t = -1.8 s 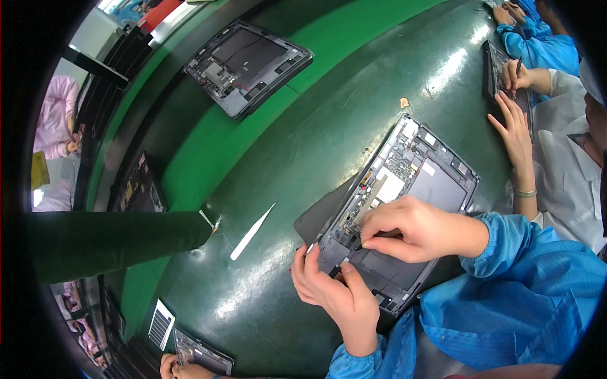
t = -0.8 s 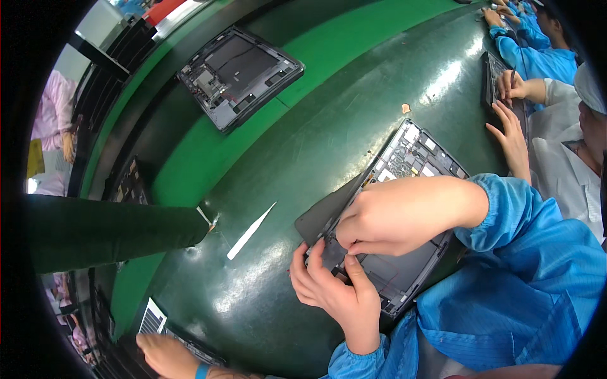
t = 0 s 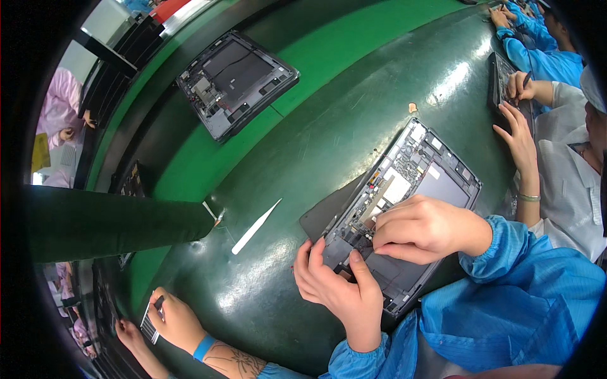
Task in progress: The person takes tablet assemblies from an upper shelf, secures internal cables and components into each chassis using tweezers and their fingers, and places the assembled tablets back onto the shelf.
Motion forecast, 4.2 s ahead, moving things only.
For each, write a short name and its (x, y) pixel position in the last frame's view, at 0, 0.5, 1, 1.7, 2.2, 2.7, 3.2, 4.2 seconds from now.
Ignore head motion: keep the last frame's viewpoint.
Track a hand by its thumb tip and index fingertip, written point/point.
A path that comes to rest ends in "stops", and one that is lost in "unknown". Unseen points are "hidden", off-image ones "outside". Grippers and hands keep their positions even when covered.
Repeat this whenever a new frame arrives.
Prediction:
open tablet chassis: (402, 218) (408, 216) (406, 214) (408, 210) (410, 207) (412, 205) (417, 202) (414, 200)
thin black pry tool: hidden hidden (393, 229) (396, 234) (396, 231) (399, 231) (392, 216) hidden
right hand: (382, 253)/(381, 244) (376, 264)/(372, 253) (376, 241)/(374, 232) (381, 246)/(378, 239) (383, 241)/(379, 235) (383, 242)/(381, 236) (380, 232)/(380, 226) (385, 250)/(383, 238)

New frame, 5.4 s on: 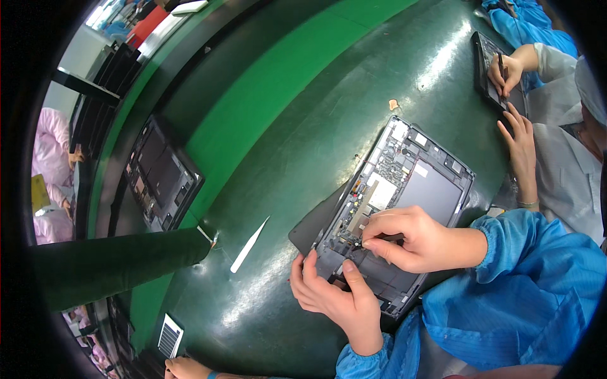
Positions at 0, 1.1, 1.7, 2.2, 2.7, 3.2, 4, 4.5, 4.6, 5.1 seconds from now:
open tablet chassis: (394, 217) (395, 231) (407, 223) (406, 209) (399, 214) (396, 214) (402, 210) (395, 218) (394, 219) (393, 223)
thin black pry tool: (387, 237) (386, 263) (406, 234) (395, 245) hidden hidden (370, 225) (363, 233) (362, 234) (385, 253)
left hand: (349, 263)/(312, 254) (342, 279)/(312, 266) (385, 289)/(379, 289) (357, 270)/(357, 274) (353, 267)/(353, 274) (357, 267)/(355, 272) (354, 261)/(327, 250) (352, 265)/(331, 250) (351, 266)/(331, 251) (345, 271)/(328, 257)
right hand: (371, 251)/(368, 245) (371, 268)/(369, 262) (380, 245)/(378, 241) (385, 260)/(382, 252) (377, 264)/(374, 255) (381, 265)/(380, 256) (363, 249)/(362, 243) (358, 256)/(358, 250) (357, 257)/(357, 250) (371, 260)/(367, 253)

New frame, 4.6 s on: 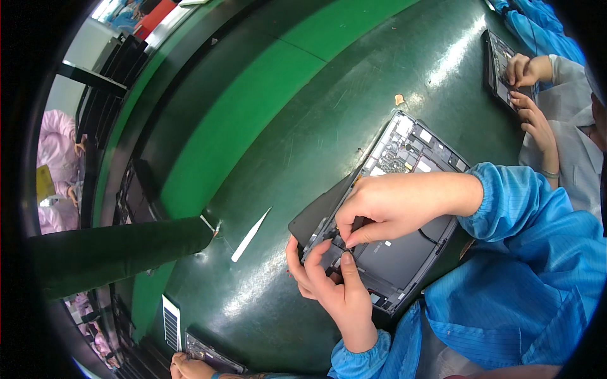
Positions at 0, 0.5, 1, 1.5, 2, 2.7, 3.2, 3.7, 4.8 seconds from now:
open tablet chassis: (391, 212) (390, 217) (405, 230) (414, 243) (403, 244) (406, 246) (400, 249) (387, 254) (376, 263)
thin black pry tool: (358, 226) (380, 246) (406, 273) (429, 315) hidden hidden hidden hidden (364, 293)
left hand: (347, 257)/(327, 242) (341, 262)/(324, 247) (341, 279)/(301, 246) (341, 291)/(310, 255) (337, 289)/(305, 250) (335, 290)/(314, 255) (335, 292)/(310, 259) (331, 288)/(309, 256) (323, 292)/(302, 264)
right hand: (352, 249)/(353, 242) (366, 252)/(363, 245) (377, 293)/(380, 287) (383, 338)/(376, 330) (371, 317)/(371, 306) (382, 314)/(366, 290) (392, 312)/(366, 302) (383, 315)/(374, 305) (341, 308)/(331, 301)

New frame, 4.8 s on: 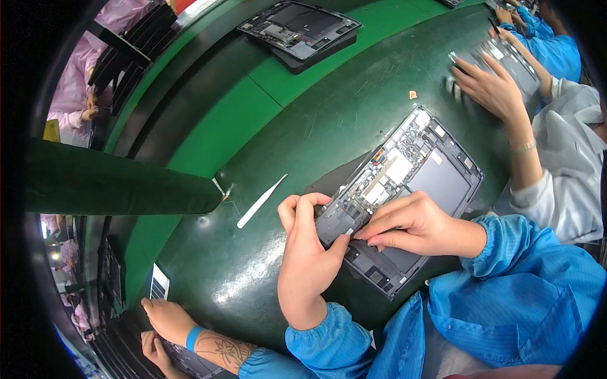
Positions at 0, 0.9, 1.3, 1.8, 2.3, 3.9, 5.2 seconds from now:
open tablet chassis: (400, 201) (410, 195) (403, 197) (404, 203) (409, 200) (418, 204) outside
left hand: (339, 239)/(325, 203) (350, 235)/(336, 199) (344, 235)/(329, 198) (345, 239)/(331, 202) (351, 236)/(337, 202) (354, 241)/(338, 205) (322, 104)/(329, 99)
right hand: (363, 246)/(353, 238) (410, 275)/(401, 264) (376, 262)/(370, 251) (380, 268)/(372, 258) (411, 283)/(404, 275) (426, 291)/(418, 285) outside

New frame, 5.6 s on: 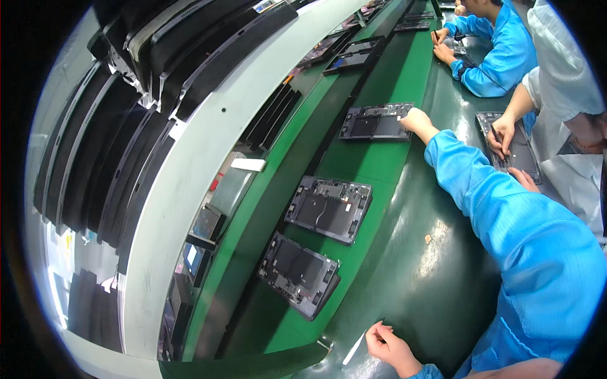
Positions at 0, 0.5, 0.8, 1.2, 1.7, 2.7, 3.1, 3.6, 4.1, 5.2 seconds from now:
open tablet chassis: (377, 122) (368, 119) (365, 334) (406, 372) (402, 362) (398, 351) (394, 355) (392, 355) (392, 355) (396, 345)
left hand: (378, 326)/(382, 322) (379, 330)/(381, 327) outside outside (391, 377)/(384, 378) (383, 374)/(377, 373) (383, 375)/(376, 375) (384, 375)/(376, 375) (383, 375)/(375, 375) (386, 365)/(375, 365)
right hand: (400, 120)/(407, 118) (389, 117)/(389, 115) (421, 288)/(407, 261) (434, 338)/(438, 317) (393, 368)/(391, 369) (393, 375)/(388, 373) (390, 375)/(386, 372) (390, 375)/(385, 374) (392, 373)/(386, 371) (394, 361)/(390, 360)

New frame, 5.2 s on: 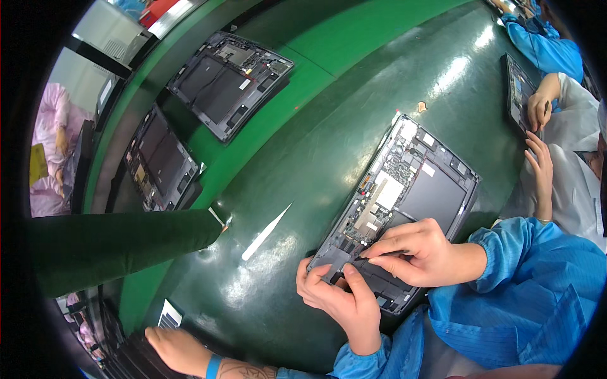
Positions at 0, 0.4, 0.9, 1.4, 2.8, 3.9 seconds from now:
thin black pry tool: (384, 255) (375, 241) (379, 227) (383, 232) (389, 250) (388, 261)
left hand: (349, 267)/(328, 264) (347, 265)/(321, 263) (356, 253)/(325, 254) (357, 255)/(328, 254) (352, 253)/(323, 256) (350, 255)/(320, 260)
right hand: (378, 260)/(369, 254) (361, 250)/(352, 243) (375, 237)/(369, 233) (365, 244)/(354, 238) (382, 254)/(371, 243) (385, 263)/(368, 251)

